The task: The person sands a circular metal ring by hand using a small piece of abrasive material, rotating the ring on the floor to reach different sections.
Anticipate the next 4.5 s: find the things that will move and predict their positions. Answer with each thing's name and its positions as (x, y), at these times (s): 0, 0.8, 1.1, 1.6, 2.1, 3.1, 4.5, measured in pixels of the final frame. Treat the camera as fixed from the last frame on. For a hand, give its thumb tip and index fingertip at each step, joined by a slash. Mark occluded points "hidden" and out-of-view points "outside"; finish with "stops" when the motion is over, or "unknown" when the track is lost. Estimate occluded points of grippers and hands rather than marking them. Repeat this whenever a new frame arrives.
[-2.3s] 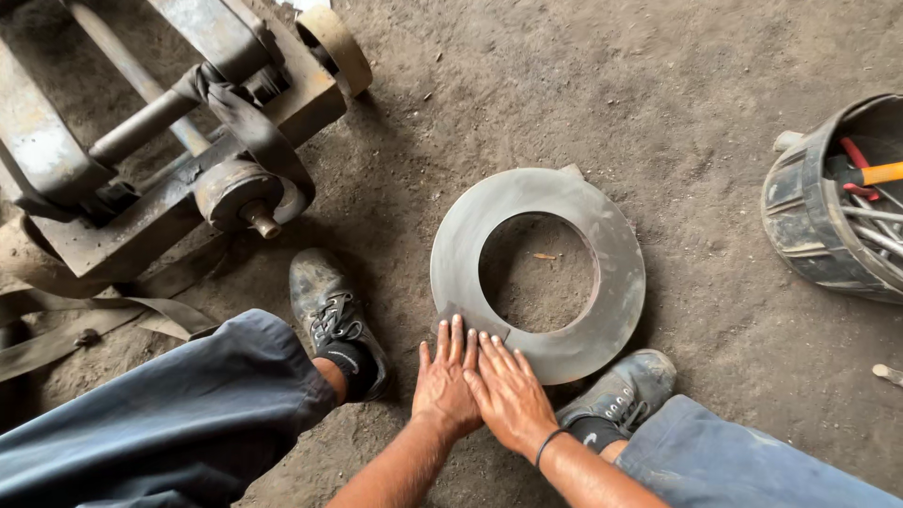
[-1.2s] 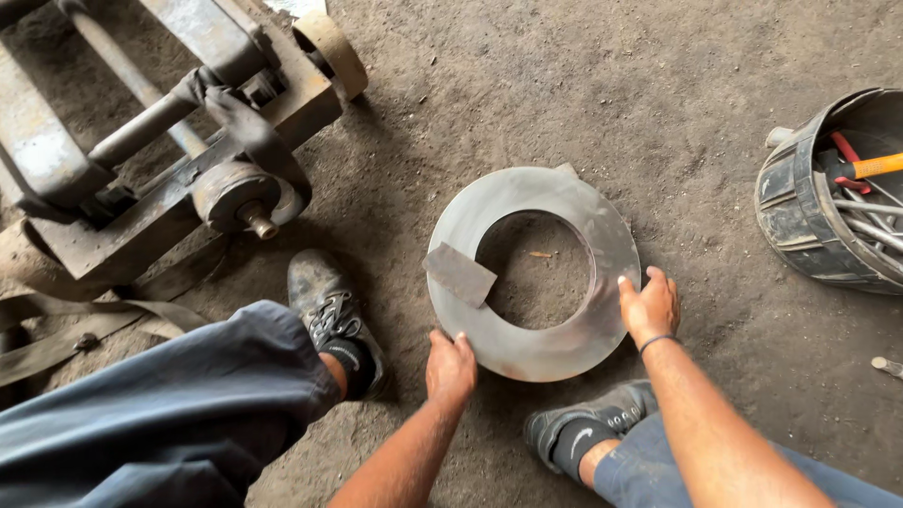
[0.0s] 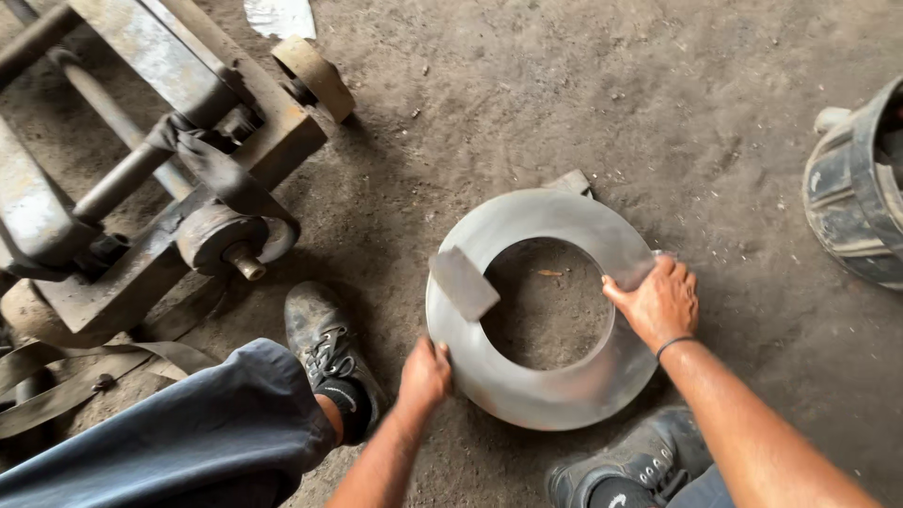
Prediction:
flat metal ring: (545, 309) (556, 328) stops
small grey sandpaper piece: (464, 284) (464, 284) (499, 244) (476, 289) (477, 296) (473, 343) (475, 348)
left hand: (444, 341)/(437, 341) (426, 302)/(419, 307) (419, 289)/(421, 302) (445, 327)/(449, 292) (469, 337)/(460, 294) (471, 406)/(461, 344) (471, 430)/(460, 352)
right hand: (603, 279)/(662, 263) (531, 300)/(553, 270) (452, 282)/(473, 240) (470, 324)/(466, 294) (476, 336)/(476, 301) (472, 396)/(472, 347) (477, 406)/(472, 356)

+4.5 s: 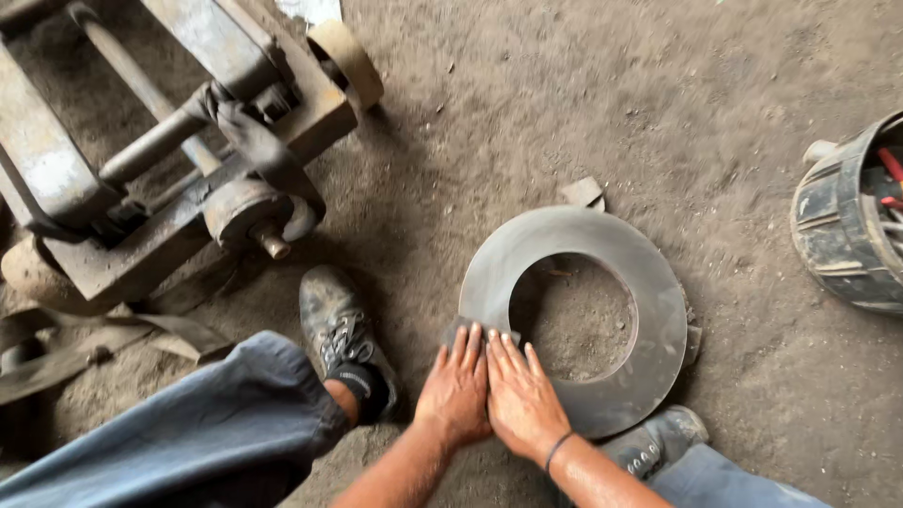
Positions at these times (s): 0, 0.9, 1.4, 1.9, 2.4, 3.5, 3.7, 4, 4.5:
small grey sandpaper piece: (481, 339) (484, 256) (490, 292) (487, 335) (480, 316) (465, 269) (465, 286) (471, 313) (485, 347)
left hand: (491, 412)/(482, 339) (499, 312)/(486, 258) (499, 341)/(498, 287) (496, 412)/(492, 337) (496, 383)/(489, 313) (488, 318)/(473, 264) (489, 342)/(474, 283) (489, 386)/(484, 318) (498, 425)/(492, 350)
right hand: (497, 390)/(494, 342) (499, 291)/(493, 259) (506, 341)/(501, 296) (501, 395)/(499, 344) (501, 371)/(494, 323) (489, 308)/(478, 274) (488, 323)/(481, 289) (500, 373)/(493, 325) (509, 408)/(503, 360)

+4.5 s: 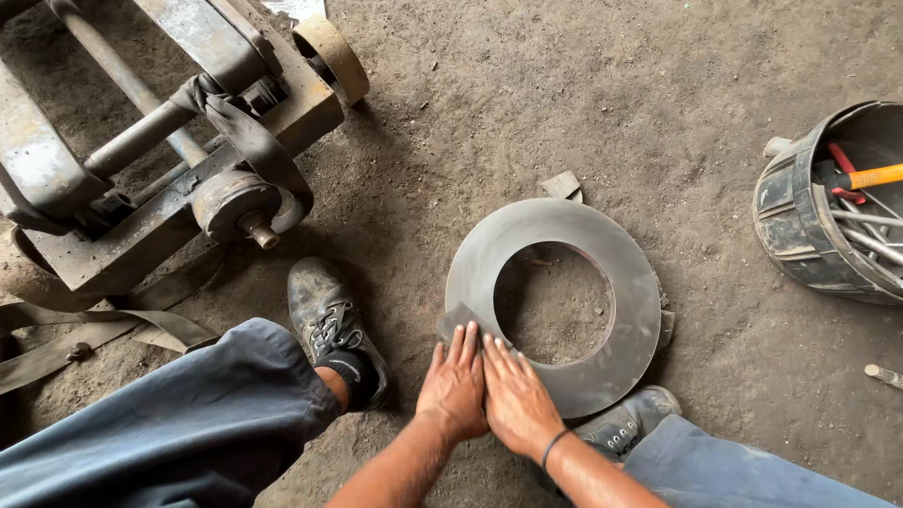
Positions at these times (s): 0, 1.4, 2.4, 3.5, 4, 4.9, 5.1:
small grey sandpaper piece: (473, 330) (472, 345) (457, 279) (473, 285) (476, 334) (482, 336) (473, 335)
left hand: (487, 403)/(479, 333) (498, 423)/(479, 350) (485, 343)/(463, 279) (486, 334)/(482, 283) (497, 411)/(481, 339) (486, 332)/(475, 337) (485, 337)/(474, 348)
right hand: (496, 388)/(490, 343) (498, 405)/(489, 356) (478, 323)/(468, 286) (493, 341)/(486, 302) (499, 398)/(491, 351) (492, 355)/(496, 343) (493, 356)/(495, 349)

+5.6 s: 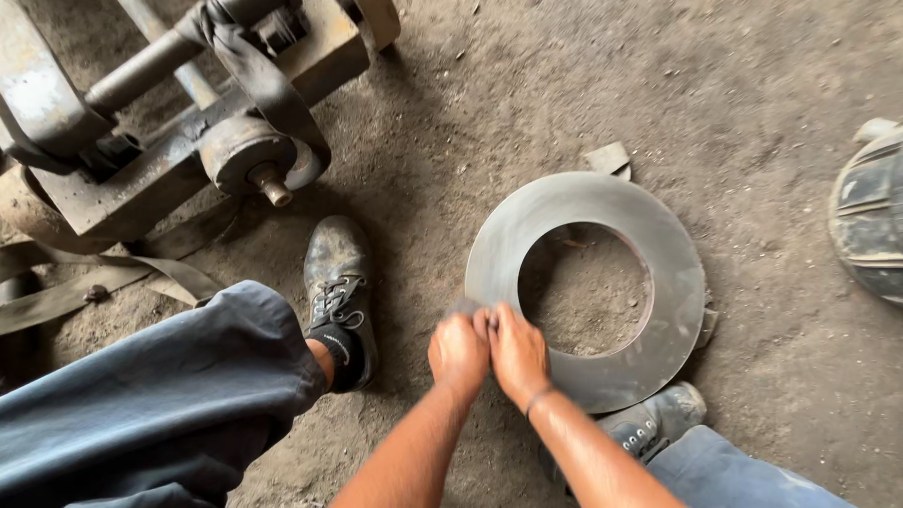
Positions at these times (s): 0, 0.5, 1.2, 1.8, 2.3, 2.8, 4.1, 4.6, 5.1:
small grey sandpaper piece: (476, 315) (470, 343) (472, 329) (473, 289) (475, 254) (478, 328) (469, 295) (475, 317) (470, 274)
left hand: (485, 313)/(476, 331) (478, 336)/(476, 354) (481, 330)/(472, 348) (484, 291)/(469, 313) (488, 260)/(468, 274) (494, 328)/(476, 342) (479, 300)/(463, 314) (490, 322)/(474, 337) (482, 282)/(464, 298)
right hand: (491, 325)/(498, 322) (487, 355)/(490, 347) (487, 346)/(493, 343) (487, 306)/(491, 306) (489, 271)/(494, 271) (493, 343)/(502, 343) (483, 312)/(487, 314) (489, 342)/(496, 343) (484, 296)/(486, 293)

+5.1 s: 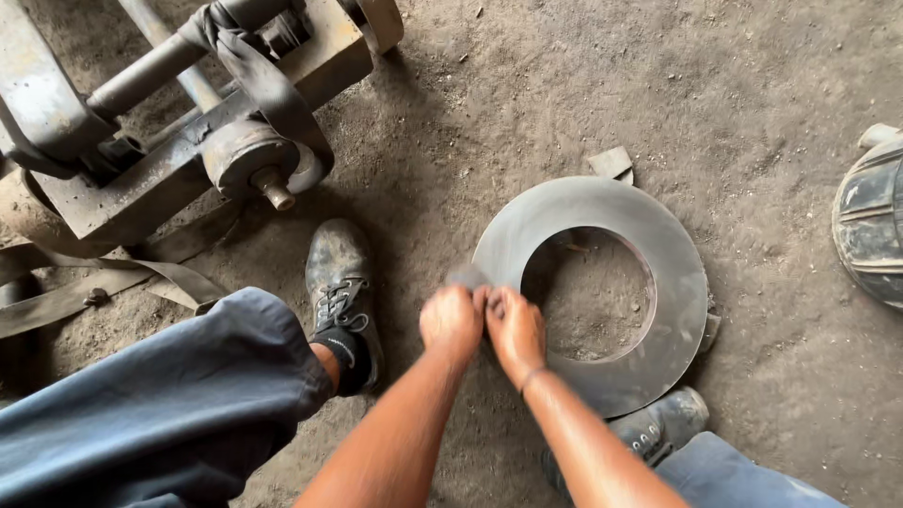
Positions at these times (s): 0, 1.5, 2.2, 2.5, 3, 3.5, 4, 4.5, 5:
small grey sandpaper piece: (473, 284) (490, 279) (491, 279) (490, 278) (490, 278) (490, 278) (490, 278) (522, 217) (490, 252)
left hand: (485, 292)/(467, 308) (497, 273)/(474, 287) (465, 273)/(460, 289) (465, 325)/(466, 339) (476, 320)/(475, 328) (490, 245)/(482, 254) (490, 244)/(482, 241) (470, 273)/(464, 268) (470, 253)/(480, 226)
right hand: (487, 307)/(489, 303) (529, 308)/(540, 312) (631, 297)/(649, 296) (651, 282)/(717, 256) (626, 256)/(670, 208) (654, 278)/(714, 261) (638, 273)/(694, 258) (515, 252)/(534, 223) (499, 291)/(495, 258)

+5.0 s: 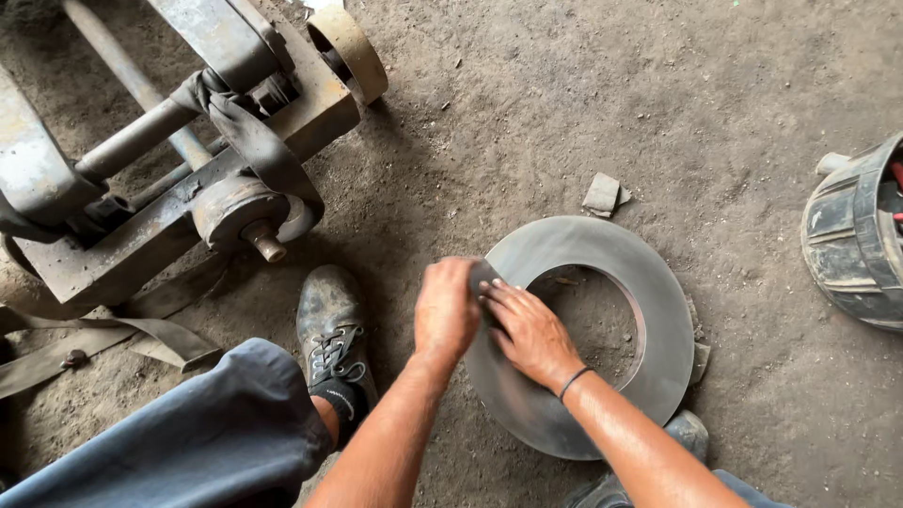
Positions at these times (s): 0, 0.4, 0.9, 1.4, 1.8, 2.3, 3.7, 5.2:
small grey sandpaper piece: (483, 286) (479, 279) (490, 314) (485, 268) (497, 280) (493, 323) (497, 305) (483, 279)
left hand: (465, 292)/(473, 264) (477, 315)/(478, 276) (507, 366)/(491, 312) (510, 318)/(503, 261) (517, 333)/(506, 270) (512, 384)/(500, 320) (515, 362)/(501, 298) (506, 336)/(486, 278)
right hand: (495, 328)/(489, 296) (491, 296)/(488, 289) (461, 354)/(481, 310) (470, 305)/(465, 274) (475, 318)/(460, 293) (467, 356)/(471, 322) (470, 344)/(452, 321) (454, 306)/(472, 276)

